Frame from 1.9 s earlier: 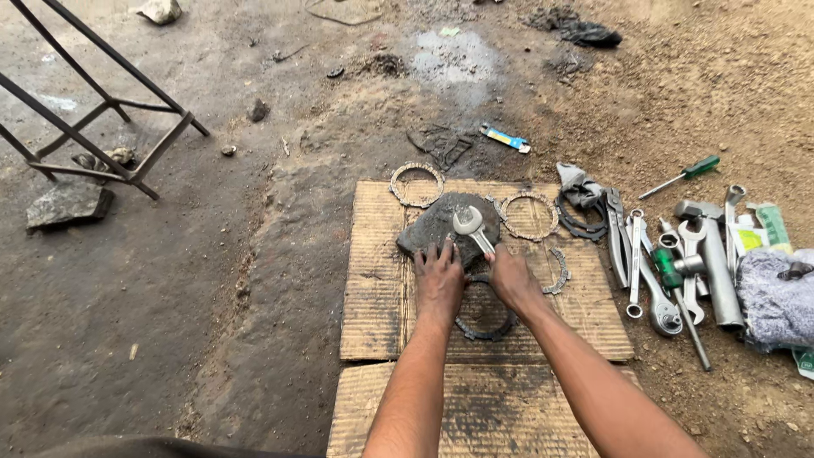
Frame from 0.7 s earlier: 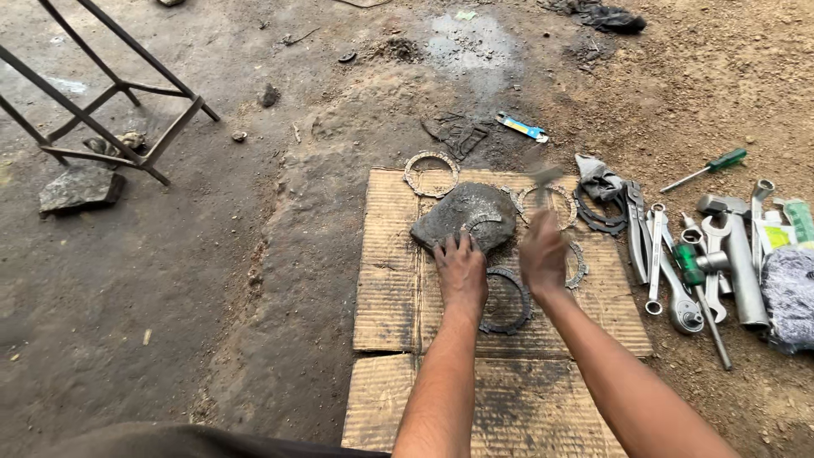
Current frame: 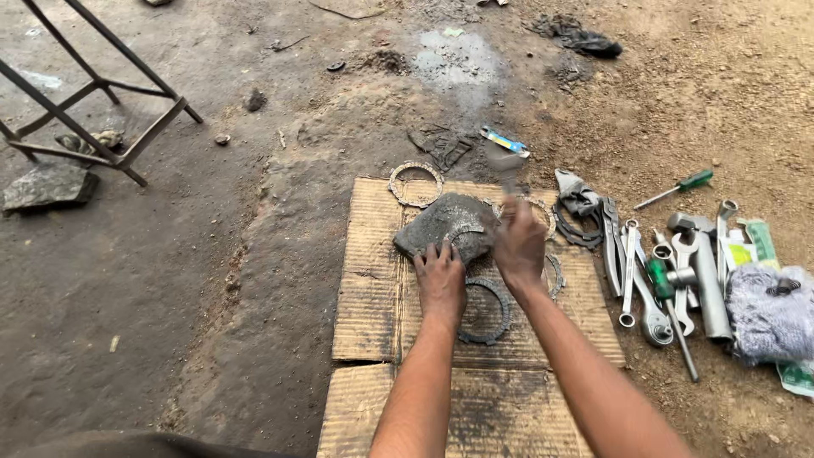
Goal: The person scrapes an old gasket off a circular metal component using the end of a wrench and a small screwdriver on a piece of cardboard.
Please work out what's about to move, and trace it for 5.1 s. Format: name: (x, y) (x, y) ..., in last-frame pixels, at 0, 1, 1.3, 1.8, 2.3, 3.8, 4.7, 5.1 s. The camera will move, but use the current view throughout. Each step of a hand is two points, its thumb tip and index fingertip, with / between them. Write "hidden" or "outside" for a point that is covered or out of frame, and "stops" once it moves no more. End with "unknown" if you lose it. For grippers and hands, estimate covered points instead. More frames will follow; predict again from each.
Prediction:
large silver open-end wrench: (511, 191) (481, 238) (516, 202) (480, 239) (479, 203) (484, 248) (498, 235) (482, 236)
left hand: (445, 282)/(450, 254) (445, 281)/(449, 269) (444, 277)/(450, 273) (446, 277)/(451, 274) (444, 270)/(450, 255) (444, 272)/(449, 265) (449, 267)/(454, 259) (450, 268)/(456, 267)
right hand: (497, 203)/(503, 219) (484, 232)/(487, 237) (505, 222)/(500, 233) (485, 240)/(495, 255) (485, 224)/(490, 234) (487, 242)/(497, 237) (494, 245)/(494, 259) (486, 237)/(491, 254)

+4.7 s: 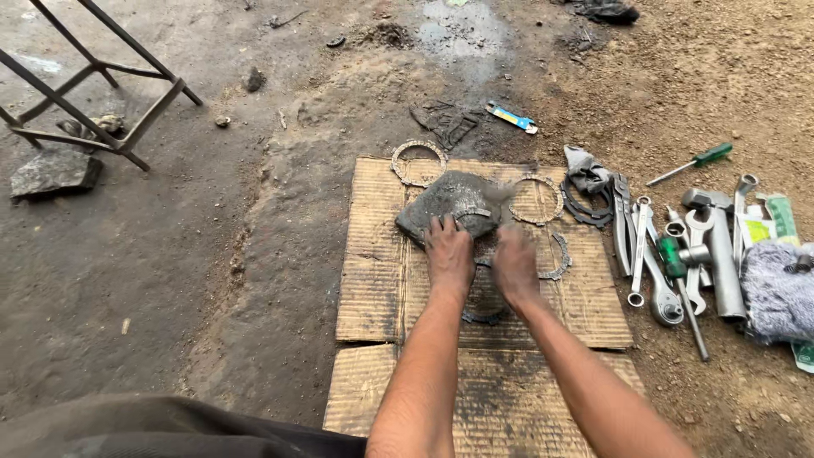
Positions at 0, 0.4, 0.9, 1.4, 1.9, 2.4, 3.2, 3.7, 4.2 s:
large silver open-end wrench: (505, 219) (489, 220) (489, 218) (513, 188) (492, 196) (504, 174) (517, 166) (498, 201) (487, 230)
left hand: (454, 251)/(459, 243) (455, 252)/(461, 251) (452, 247)/(460, 243) (456, 245)/(462, 231) (453, 249)/(461, 233) (450, 247)/(458, 231) (452, 247)/(460, 229) (452, 244)/(455, 225) (458, 249)/(457, 224)
right hand: (500, 229)/(500, 244) (493, 221)/(497, 238) (497, 215)/(493, 229) (497, 209)/(494, 217) (496, 196)/(511, 205) (501, 192)/(502, 217) (519, 176)/(517, 203) (504, 207)/(511, 231) (492, 232)/(495, 243)

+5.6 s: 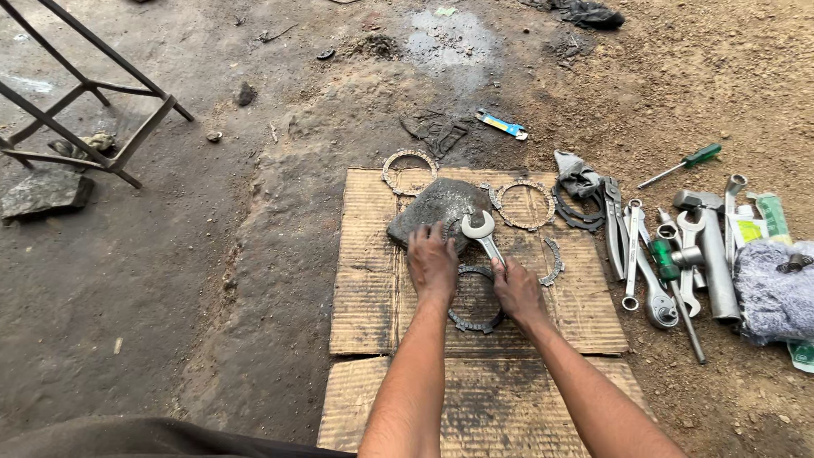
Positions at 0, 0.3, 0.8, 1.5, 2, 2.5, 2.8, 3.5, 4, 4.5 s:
large silver open-end wrench: (492, 252) (501, 251) (511, 269) (507, 208) (486, 229) (483, 193) (471, 199) (496, 187) (484, 227) (498, 223)
left hand: (451, 243)/(439, 225) (445, 237)/(433, 229) (441, 241)/(437, 231) (442, 264)/(444, 250) (441, 263)/(444, 250) (442, 266)/(446, 266) (445, 264)/(446, 265) (447, 257)/(446, 241) (448, 258)/(445, 240) (447, 264)/(449, 251)
right hand: (497, 261)/(500, 278) (514, 259)/(505, 279) (506, 269)/(505, 269) (511, 226)/(516, 236) (490, 240)/(507, 256) (483, 221)/(499, 242) (475, 224)/(495, 234) (492, 212)/(500, 235) (485, 230)/(495, 243) (516, 208)/(517, 236)

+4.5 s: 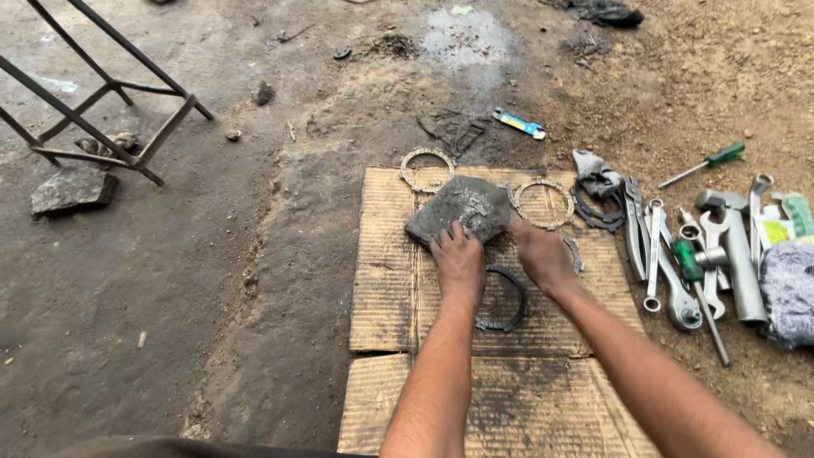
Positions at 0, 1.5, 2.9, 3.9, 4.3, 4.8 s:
large silver open-end wrench: (514, 223) (501, 218) (506, 216) (498, 195) (490, 221) (518, 197)
curved clutch plate fragment: (473, 212) (470, 208) (462, 219) (455, 218) (458, 212) (463, 218)
left hand: (462, 263)/(465, 250) (456, 246)/(458, 253) (453, 241)/(458, 239) (446, 246)/(454, 238) (456, 246)/(457, 239) (463, 214)/(452, 234)
right hand: (533, 207)/(533, 236) (512, 226)/(530, 250) (510, 237)/(514, 248) (502, 210)/(510, 226) (494, 228)/(509, 239) (525, 204)/(531, 226)

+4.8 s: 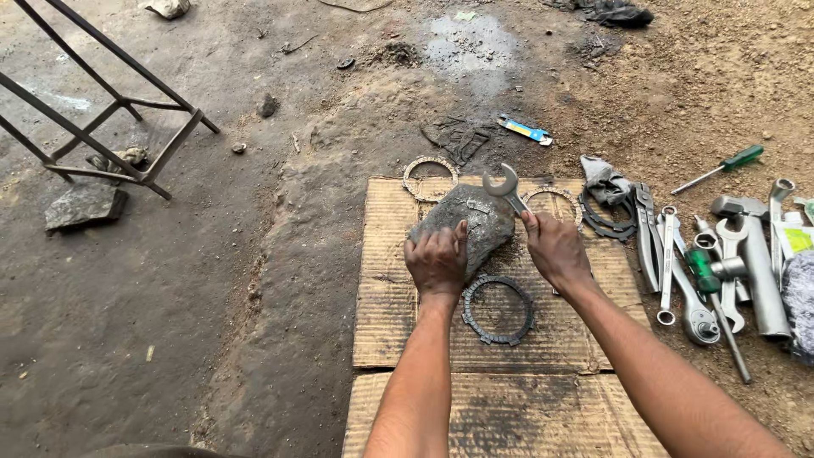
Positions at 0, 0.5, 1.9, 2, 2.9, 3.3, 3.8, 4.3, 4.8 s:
large silver open-end wrench: (519, 206) (510, 231) (494, 238) (495, 238) (509, 214) (486, 232) (494, 240) (476, 242) (518, 184)
left hand: (462, 225)/(452, 245) (463, 248)/(462, 239) (457, 251)/(455, 244) (457, 251)/(456, 246) (452, 250)/(455, 242) (453, 249)/(453, 245) (448, 243)/(452, 243) (445, 245)/(448, 235) (451, 251)/(457, 239)
right hand: (526, 214)/(533, 236) (517, 226)/(516, 241) (514, 238)/(507, 224) (501, 243)/(511, 256) (512, 241)/(521, 254) (497, 251)/(506, 268) (502, 256)/(505, 272) (490, 264)/(490, 272) (513, 207)/(506, 219)

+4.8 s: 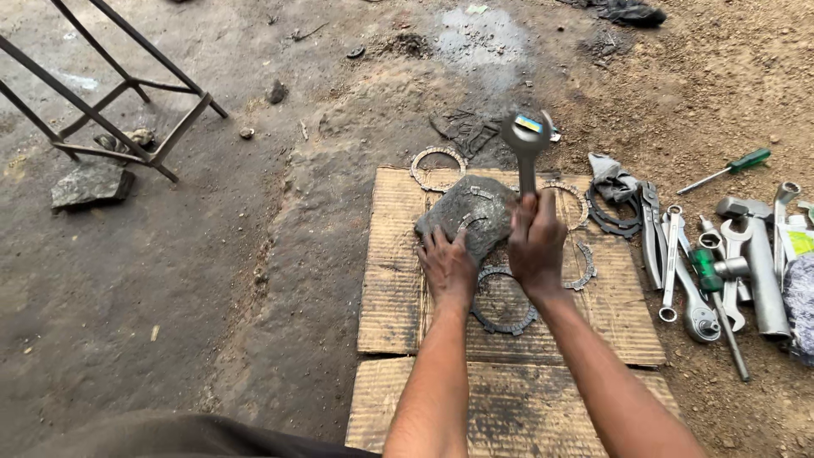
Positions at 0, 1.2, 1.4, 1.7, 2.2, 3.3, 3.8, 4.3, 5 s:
large silver open-end wrench: (528, 178) (501, 236) (524, 159) (505, 238) (489, 231) (513, 248) (506, 231) (490, 235) (493, 240)
left hand: (458, 243)/(464, 232) (471, 252)/(466, 237) (457, 247)/(465, 238) (470, 250)/(466, 240) (471, 243)/(464, 240) (455, 229)/(450, 228) (461, 221)/(455, 226) (460, 226)/(452, 224) (453, 225)/(449, 219)
right hand: (522, 200)/(514, 212) (498, 264)/(500, 263) (520, 186)/(514, 182) (507, 252)/(509, 260) (490, 241)/(495, 244) (515, 249)/(503, 235) (513, 260)/(499, 274) (501, 266)/(490, 289) (502, 269)/(491, 295)

